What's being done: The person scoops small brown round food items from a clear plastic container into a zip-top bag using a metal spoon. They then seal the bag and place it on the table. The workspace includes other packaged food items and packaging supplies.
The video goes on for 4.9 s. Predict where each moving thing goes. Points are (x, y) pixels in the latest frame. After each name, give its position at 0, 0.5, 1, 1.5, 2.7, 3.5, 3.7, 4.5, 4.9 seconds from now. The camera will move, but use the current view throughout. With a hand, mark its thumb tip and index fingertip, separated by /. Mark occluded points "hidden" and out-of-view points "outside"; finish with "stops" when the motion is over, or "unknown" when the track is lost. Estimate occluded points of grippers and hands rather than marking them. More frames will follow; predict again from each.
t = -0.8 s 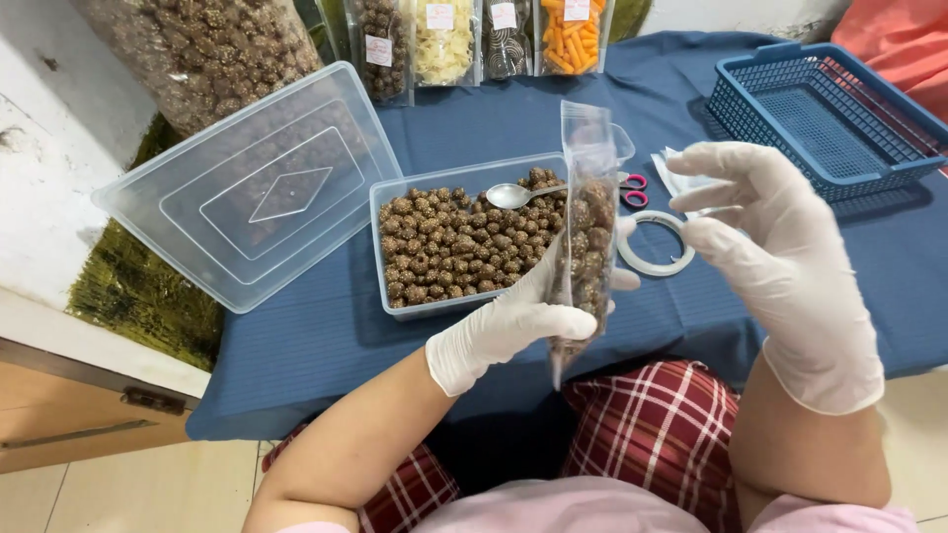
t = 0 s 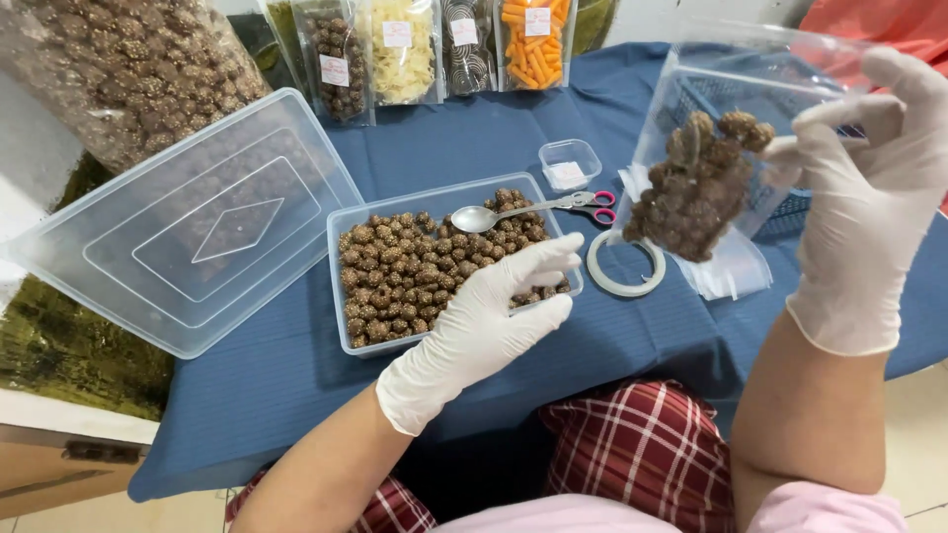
clear zip-top bag of brown balls: (708, 160) (650, 219) (640, 272) (639, 270) (644, 254) (617, 242) (612, 241) (604, 245) (604, 245)
roll of tape: (625, 262) (625, 262) hidden hidden hidden (696, 335) (729, 341) (669, 318) (662, 318)
clear plastic container of brown balls: (444, 266) (444, 266) (444, 266) (444, 266) (444, 266) (444, 266) (444, 266) (459, 257) (454, 242)
left hand: (561, 308)/(580, 244) (540, 310)/(533, 230) (599, 383)/(602, 333) (596, 364)/(595, 372) (648, 289)/(634, 312) (621, 274)/(607, 293) (584, 283)/(598, 292) (335, 283)/(336, 304) (332, 269)/(335, 289)
right hand: (800, 114)/(868, 65) (694, 175)/(707, 157) (668, 225)/(660, 213) (635, 173)/(632, 180) (722, 249)/(706, 242) (739, 370)/(723, 361) (799, 383)/(775, 366) (722, 358)/(710, 338) (716, 358)/(705, 339)

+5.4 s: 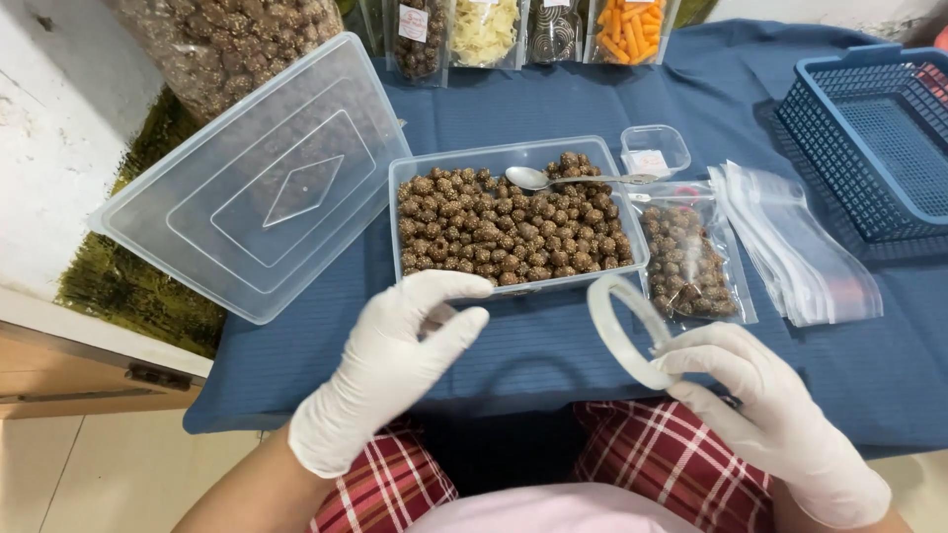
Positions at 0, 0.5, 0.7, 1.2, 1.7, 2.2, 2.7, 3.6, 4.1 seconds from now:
roll of tape: (631, 332) (576, 333) stops
small white paper label: (646, 163) (646, 163) (646, 163) (646, 163) (646, 163) (646, 163) (646, 163) (695, 139) (689, 253)
left hand: (481, 317)/(487, 291) (539, 384)/(542, 359) (536, 375)/(538, 360) (531, 370)/(532, 356) (525, 366)/(528, 349) (526, 364)/(528, 349) (540, 361)/(546, 345) (680, 123)/(679, 125) (575, 284)/(566, 260)
right hand: (674, 384)/(665, 367) (629, 345)/(620, 305) (737, 174)/(742, 187) (661, 150)/(657, 148) (674, 154)/(664, 163) (678, 145)/(663, 159) (680, 140)/(673, 151) (713, 132)/(714, 128) (708, 246)/(707, 243)

